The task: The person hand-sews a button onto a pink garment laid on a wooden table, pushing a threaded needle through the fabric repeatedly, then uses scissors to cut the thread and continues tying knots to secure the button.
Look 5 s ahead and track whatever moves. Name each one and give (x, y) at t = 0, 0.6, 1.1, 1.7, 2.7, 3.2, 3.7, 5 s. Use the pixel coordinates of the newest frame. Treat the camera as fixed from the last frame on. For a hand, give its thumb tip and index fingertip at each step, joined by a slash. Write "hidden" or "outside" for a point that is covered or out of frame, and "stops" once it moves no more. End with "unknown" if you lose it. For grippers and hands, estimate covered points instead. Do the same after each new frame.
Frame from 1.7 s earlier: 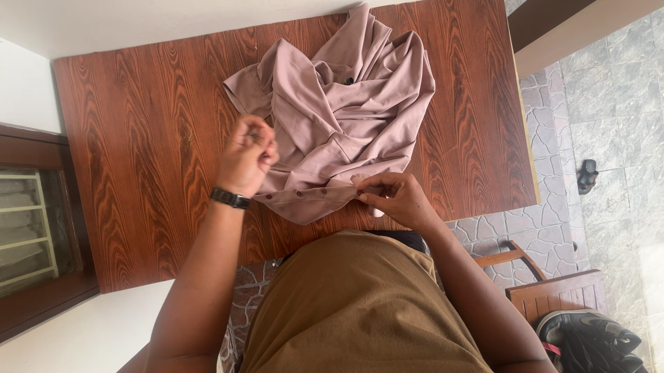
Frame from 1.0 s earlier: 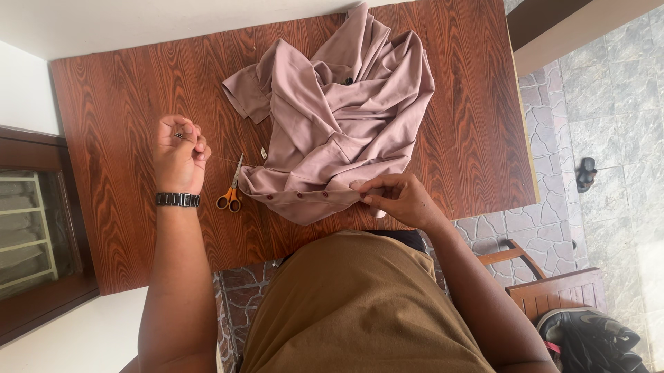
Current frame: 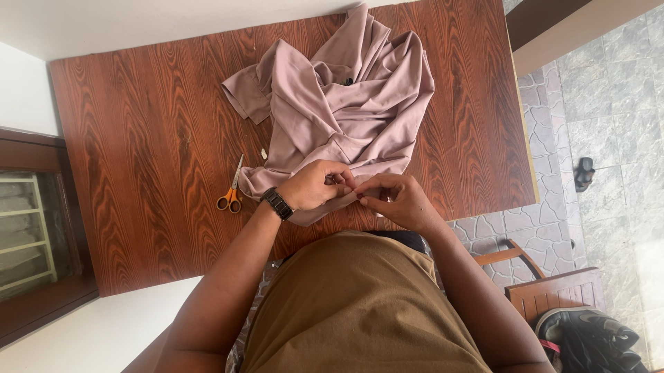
threaded sewing needle: (350, 186) (349, 189) (350, 189) (353, 188) (359, 198) (274, 156) (188, 149) (354, 185)
left hand: (348, 191)/(353, 188) (344, 192)/(352, 188) (345, 190)/(353, 189) (347, 189)/(354, 185) (359, 198)/(357, 194) (279, 160)/(278, 152) (195, 152)/(192, 148) (355, 188)/(355, 181)
right hand: (362, 202)/(358, 193) (360, 199)/(356, 191) (362, 197)/(357, 189) (361, 196)/(357, 187) (361, 199)/(357, 189) (363, 193)/(361, 183) (373, 186)/(371, 176) (363, 191)/(361, 167)

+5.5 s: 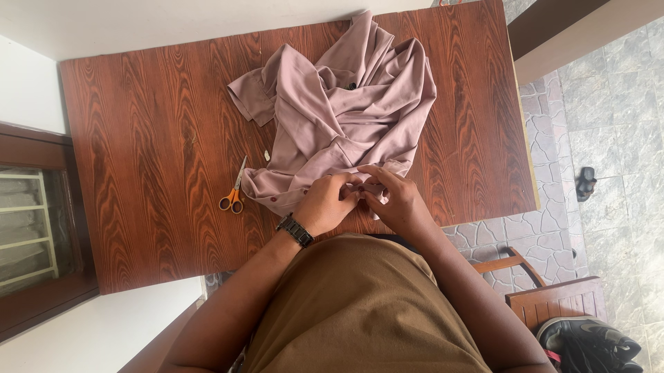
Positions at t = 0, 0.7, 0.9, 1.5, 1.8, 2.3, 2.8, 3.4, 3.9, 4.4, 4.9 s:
threaded sewing needle: (357, 189) (359, 192) (358, 192) (352, 194) (351, 195) (350, 195) (318, 159) (245, 144) (196, 143) (201, 148) (346, 193)
left hand: (359, 195)/(361, 181) (359, 201)/(359, 185) (357, 203)/(360, 187) (354, 194)/(350, 197) (352, 198)/(352, 196) (351, 197)/(350, 198) (319, 158)/(321, 159) (248, 138)/(246, 136) (203, 135)/(197, 134) (215, 131)/(212, 132) (343, 189)/(344, 187)
right hand: (362, 193)/(359, 168) (365, 195)/(364, 166) (363, 196)/(364, 166) (358, 203)/(357, 175) (356, 205)/(362, 188) (355, 208)/(363, 196) (358, 206)/(354, 190) (363, 208)/(360, 199) (364, 208)/(360, 199) (361, 207)/(358, 199) (360, 206)/(355, 195)

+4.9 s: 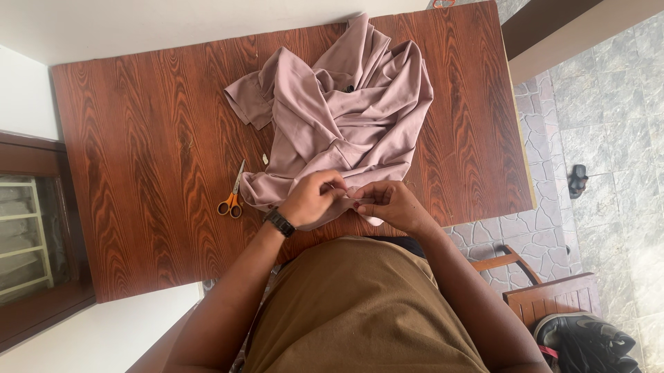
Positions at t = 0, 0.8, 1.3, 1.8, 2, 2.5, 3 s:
threaded sewing needle: (345, 196) (349, 194) (350, 194) (350, 194) (351, 195) (351, 192) (358, 202)
left hand: (342, 192)/(343, 189) (340, 197)/(345, 196) (345, 195)/(350, 194) (339, 199)/(347, 196) (342, 198)/(349, 195) (346, 192)/(350, 188) (356, 203)/(359, 197)

